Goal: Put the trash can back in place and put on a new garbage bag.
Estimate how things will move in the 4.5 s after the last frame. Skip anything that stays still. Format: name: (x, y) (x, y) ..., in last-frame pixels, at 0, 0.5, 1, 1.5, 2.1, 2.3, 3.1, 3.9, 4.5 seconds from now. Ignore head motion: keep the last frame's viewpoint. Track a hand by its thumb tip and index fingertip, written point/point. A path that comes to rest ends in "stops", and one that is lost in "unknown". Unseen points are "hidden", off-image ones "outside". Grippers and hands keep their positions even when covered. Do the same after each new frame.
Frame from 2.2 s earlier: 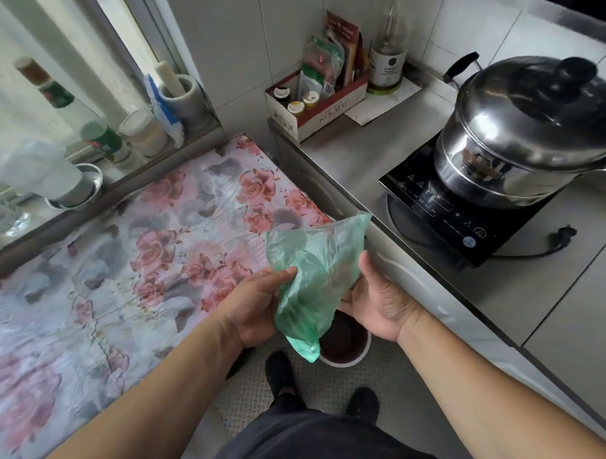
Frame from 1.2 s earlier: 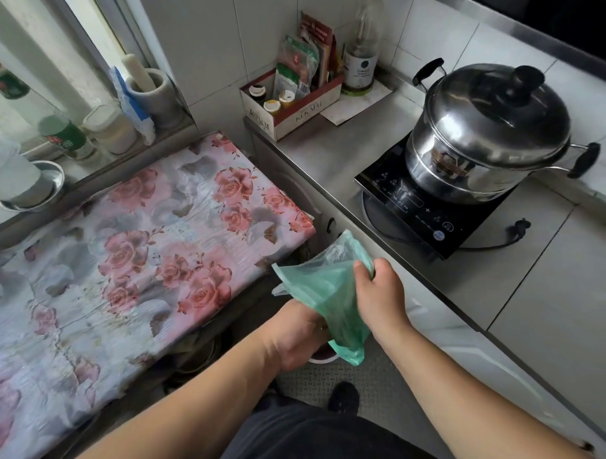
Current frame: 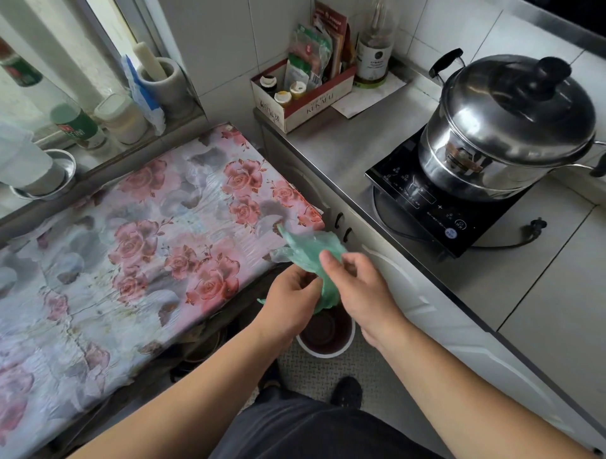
green plastic garbage bag: (312, 260) (336, 247) (336, 236) (320, 257) (332, 276) (325, 277) (339, 284) (331, 303) (344, 335)
left hand: (324, 278)/(335, 274) (285, 266)/(287, 269) (258, 236)/(263, 242) (279, 254)/(286, 258) (241, 239)/(263, 246) (258, 269)/(303, 297) (319, 282)/(322, 280) (335, 338)/(341, 323) (322, 398)/(322, 395)
right hand: (324, 257)/(328, 262) (371, 248)/(358, 253) (420, 214)/(397, 216) (330, 271)/(327, 272) (399, 264)/(392, 260) (386, 262)/(377, 258) (412, 262)/(399, 270) (404, 289)/(411, 306) (339, 291)/(338, 299)

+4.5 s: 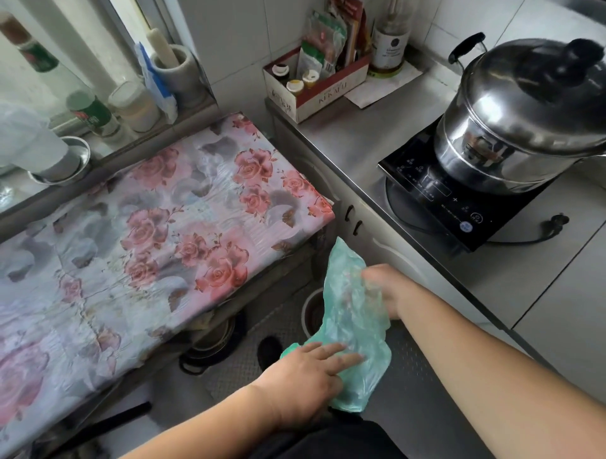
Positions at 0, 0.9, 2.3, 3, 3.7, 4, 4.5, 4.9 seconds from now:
green plastic garbage bag: (352, 326) (345, 275) (361, 281) (372, 297) (311, 322) (324, 328) (363, 353) (371, 363)
left hand: (329, 388)/(328, 385) (365, 285)/(340, 223) (279, 257)/(292, 257) (314, 255)/(316, 275) (319, 302)/(289, 306) (283, 302)/(258, 289) (280, 324)/(284, 323) (334, 334)/(330, 341)
right hand: (349, 282)/(347, 290) (369, 273)/(366, 280) (468, 280)/(465, 282) (452, 309)/(473, 268) (329, 290)/(331, 294) (337, 297)/(345, 290) (430, 339)/(430, 338) (415, 341)/(415, 337)

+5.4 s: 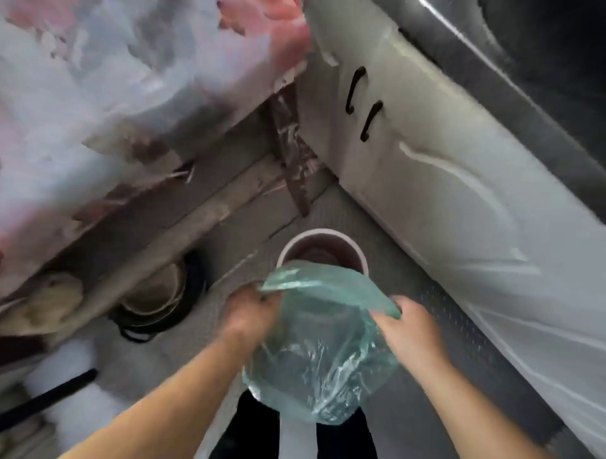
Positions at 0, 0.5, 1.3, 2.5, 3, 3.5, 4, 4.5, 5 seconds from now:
green plastic garbage bag: (320, 341) (319, 298) (315, 282) (317, 282) (320, 274) stops
left hand: (280, 290)/(273, 299) (297, 260)/(281, 278) (279, 284)/(274, 278) (266, 262)/(266, 258) (292, 231)/(294, 238) (292, 240)/(294, 246) (272, 249)/(280, 259) (295, 258)/(303, 257) (330, 253)/(328, 254)
right hand: (371, 309)/(372, 310) (357, 284)/(362, 281) (357, 296)/(368, 291) (380, 279)/(376, 276) (367, 253)/(366, 256) (356, 260)/(348, 263) (366, 257)/(360, 262) (341, 272)/(333, 269) (318, 291)/(316, 292)

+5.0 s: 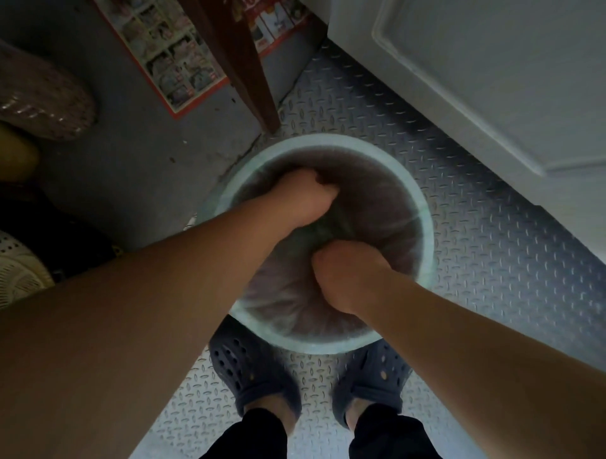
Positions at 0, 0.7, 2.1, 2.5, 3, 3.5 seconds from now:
green plastic garbage bag: (322, 238) (323, 244) (322, 235) (326, 219) (310, 235) (322, 231)
maroon trash can with white rim: (323, 244) (323, 244) (323, 244) (329, 222) (311, 243) (323, 235)
left hand: (336, 185)/(332, 188) (327, 203)/(326, 204) (189, 253)/(199, 254) (215, 257)/(254, 244) (216, 285)/(250, 275) (289, 301)/(294, 283)
right hand: (326, 269)/(320, 269) (315, 258)/(310, 238) (441, 235)/(435, 234) (433, 229)/(396, 236) (392, 276)/(410, 280) (396, 283)/(398, 267)

